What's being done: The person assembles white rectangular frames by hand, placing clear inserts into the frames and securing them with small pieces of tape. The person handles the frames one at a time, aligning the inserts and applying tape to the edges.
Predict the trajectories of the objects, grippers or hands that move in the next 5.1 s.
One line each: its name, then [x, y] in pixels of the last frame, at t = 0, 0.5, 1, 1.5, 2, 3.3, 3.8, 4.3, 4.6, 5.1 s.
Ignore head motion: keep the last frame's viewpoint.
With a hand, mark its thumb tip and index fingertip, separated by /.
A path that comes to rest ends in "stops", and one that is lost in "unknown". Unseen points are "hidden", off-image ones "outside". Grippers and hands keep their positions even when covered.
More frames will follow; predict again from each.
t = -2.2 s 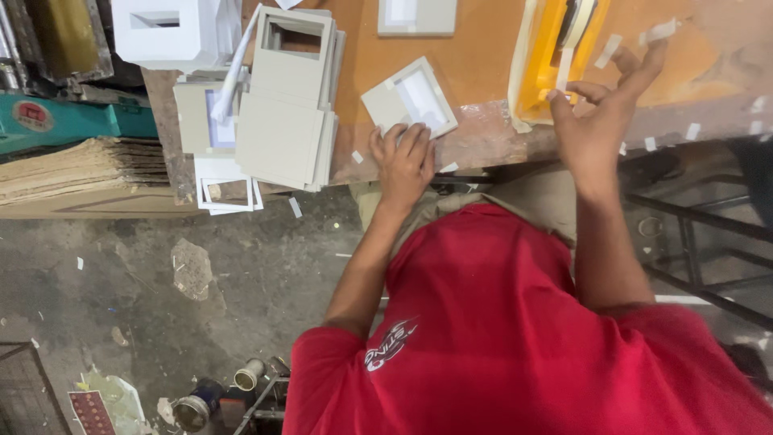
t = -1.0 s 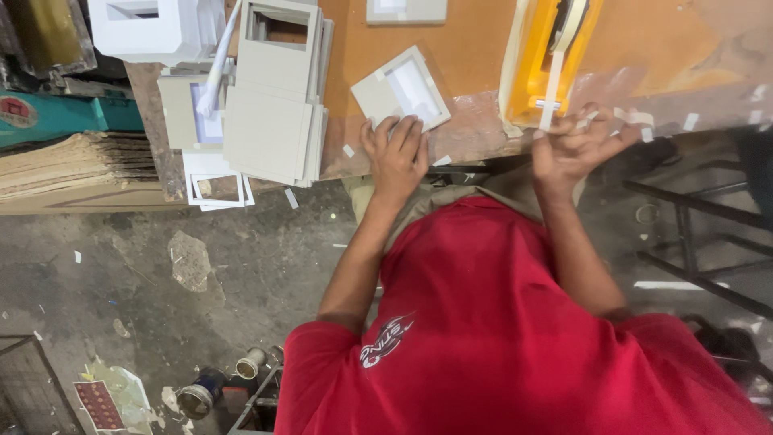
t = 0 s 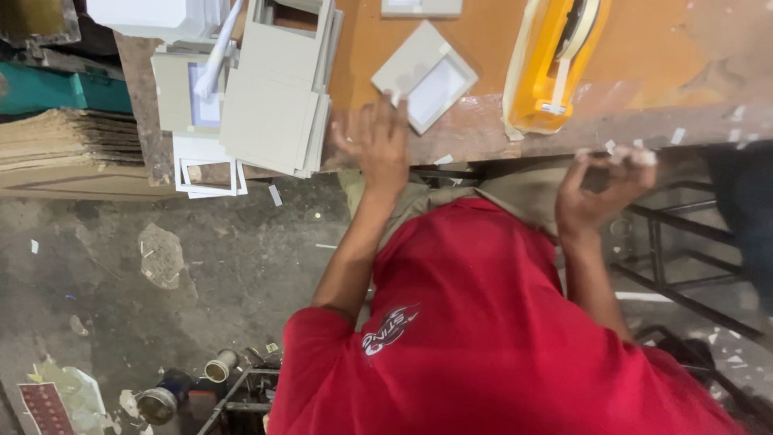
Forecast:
grey cardboard box with window: [424, 76] [417, 76] [404, 81] [402, 88] [389, 92] [382, 92] [400, 158] [422, 259] [443, 244] [438, 177]
long strip of masking tape: [644, 157] [554, 142] [543, 108] [507, 73] [457, 34] [466, 31] [592, 138] [653, 240] [677, 209] [585, 155]
short strip of masking tape: [617, 156] [528, 150] [507, 126] [479, 95] [446, 58] [441, 68] [510, 117] [566, 188] [590, 187] hidden
left hand: [402, 124]/[405, 100] [412, 99]/[376, 59] [424, 126]/[406, 109] [389, 111]/[383, 89] [361, 95]/[369, 88] [419, 123]/[354, 75] [430, 205]/[394, 223] [443, 300]/[400, 367] [442, 263]/[373, 358] [455, 250]/[390, 145]
right hand: [586, 158]/[634, 154] [506, 161]/[551, 141] [484, 154]/[539, 114] [458, 139]/[508, 73] [439, 101]/[467, 31] [430, 114]/[467, 30] [468, 175]/[554, 125] [493, 210]/[626, 232] [690, 214]/[601, 187] [506, 143]/[539, 94]

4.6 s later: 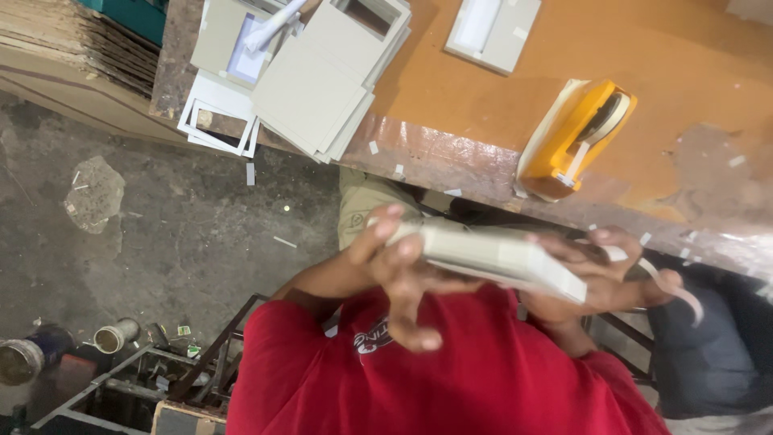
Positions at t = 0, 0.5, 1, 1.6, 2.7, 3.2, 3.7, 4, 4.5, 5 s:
grey cardboard box with window: [489, 256] [505, 196] [495, 10] [479, 37] stops
white and grey cardboard blank with window: [326, 69] [326, 69] [326, 69] [306, 73] [408, 103] [406, 121] [407, 116] [401, 118] [407, 129] [407, 147]
long strip of masking tape: [676, 290] [604, 225] [554, 181] hidden [520, 131] [515, 130] [511, 110] [557, 110] [564, 103] [543, 109]
short strip of masking tape: [608, 251] hidden hidden hidden [483, 144] [483, 126] [478, 112] [512, 105] [514, 104] [507, 116]
left hand: [497, 271]/[428, 337] [487, 267]/[458, 153] [523, 49]/outside [358, 111]/[313, 19] [363, 138]/[392, 114] [395, 154]/[392, 138] [398, 154]/[397, 140] [395, 154]/[387, 136] [427, 172]/[423, 157] [434, 121]/[441, 109]
right hand: [679, 298]/[624, 253] [544, 192]/[583, 163] [498, 200]/[547, 178] [478, 191]/[505, 161] [472, 172]/[518, 135] [468, 154]/[515, 127] [469, 145]/[521, 106] [478, 147]/[558, 112] [484, 141]/[563, 114] [481, 145]/[547, 115]

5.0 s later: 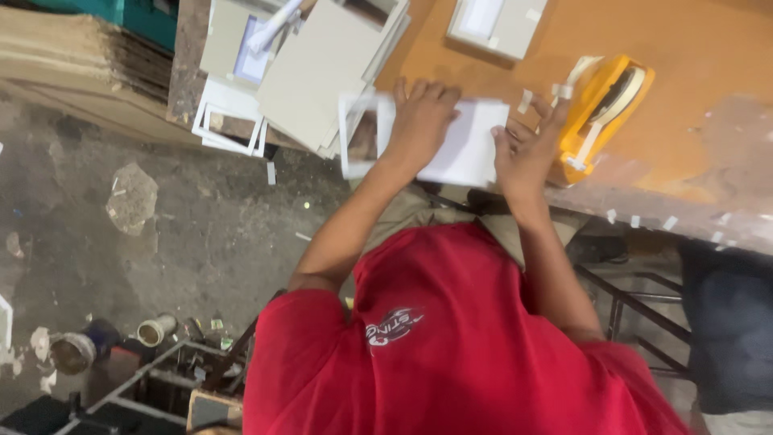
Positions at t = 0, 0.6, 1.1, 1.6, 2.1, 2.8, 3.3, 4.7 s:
white and grey cardboard blank with window: [425, 139] [433, 150] [432, 153] [438, 156] [437, 153] [441, 149] [436, 161] [438, 170]
long strip of masking tape: [563, 92] [586, 89] [604, 99] [581, 104] [578, 105] [563, 77] [525, 75] [496, 66]
short strip of masking tape: [525, 101] [533, 151] hidden hidden hidden hidden hidden hidden
left hand: [450, 109]/[457, 96] [460, 158]/[464, 150] [468, 172]/[469, 167] [475, 174]/[473, 169] [477, 173]/[475, 170] [435, 126]/[437, 123] [456, 114]/[456, 102] [464, 107]/[469, 100]
right hand: [499, 132]/[567, 98] [538, 154]/[583, 96] [539, 174]/[604, 102] [528, 183]/[584, 100] [523, 189]/[579, 101] [500, 138]/[572, 88] [480, 118]/[533, 78] [479, 117]/[506, 69]

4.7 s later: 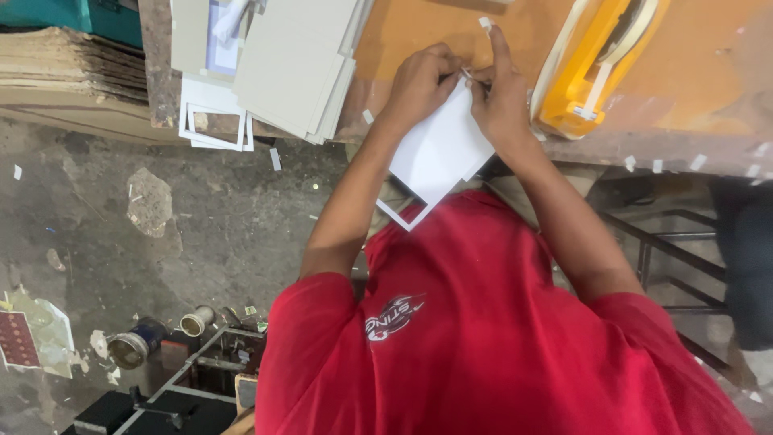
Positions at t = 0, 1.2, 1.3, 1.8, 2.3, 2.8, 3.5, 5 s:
white and grey cardboard blank with window: [438, 147] [434, 153] [434, 154] [433, 158] stops
long strip of masking tape: [486, 23] [496, 92] [497, 93] [487, 90] [483, 94] [489, 88] [511, 81] [508, 87]
left hand: [456, 76]/[461, 67] [437, 76]/[450, 66] [439, 78]/[451, 68] [439, 82]/[454, 71] [441, 82]/[454, 70] [440, 83]/[454, 72] [422, 76]/[431, 71] [446, 93]/[458, 79]
right hand: [475, 83]/[496, 25] [491, 110]/[492, 106] [493, 110]/[495, 105] [489, 104]/[488, 103] [485, 105]/[486, 106] [492, 99]/[495, 95] [508, 93]/[508, 89] [506, 98]/[506, 92]

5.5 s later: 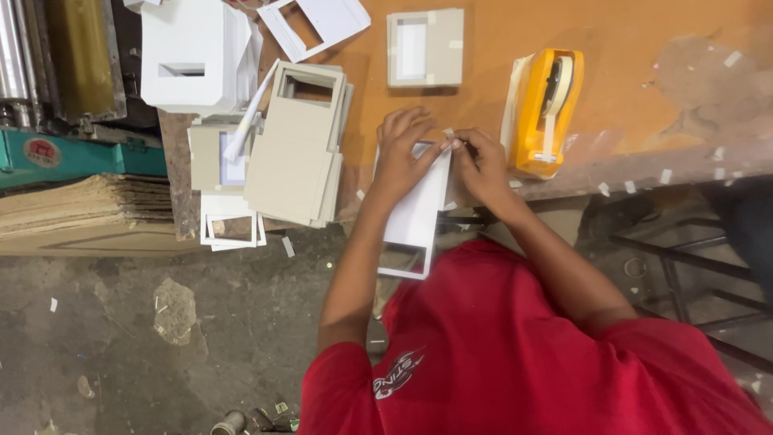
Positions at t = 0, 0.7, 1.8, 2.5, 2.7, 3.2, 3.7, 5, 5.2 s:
white and grey cardboard blank with window: [412, 205] [410, 207] [402, 189] [400, 192] [413, 196] [422, 205] [420, 210] [411, 217] [410, 217]
long strip of masking tape: [449, 134] [461, 127] [456, 162] [456, 172] [476, 159] [448, 177] [446, 180] [450, 169] [448, 171]
left hand: [441, 146]/[435, 130] [425, 141]/[403, 104] [434, 171]/[434, 171] [439, 184]/[435, 182] [431, 189]/[433, 186] [428, 190]/[435, 178] [420, 190]/[430, 178] [415, 160]/[412, 155] [414, 158]/[413, 153]
right hand: [456, 142]/[454, 138] [465, 130]/[465, 136] [465, 162]/[472, 172] [465, 167]/[477, 178] [487, 154]/[493, 163] [457, 180]/[459, 187] [451, 183]/[456, 193] [452, 175]/[456, 180] [452, 178]/[457, 183]

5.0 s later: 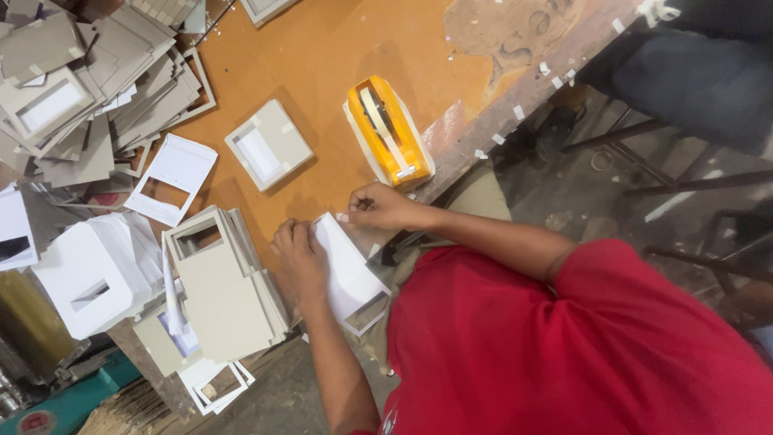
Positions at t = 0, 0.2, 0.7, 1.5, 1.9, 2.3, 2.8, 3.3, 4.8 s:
left hand: [313, 228]/[309, 226] [313, 227]/[309, 224] [312, 226]/[308, 223] [312, 225]/[308, 223] [312, 225]/[308, 224] [312, 225]/[309, 224] [313, 225]/[309, 223] [312, 225]/[308, 222] [302, 222]/[302, 212]

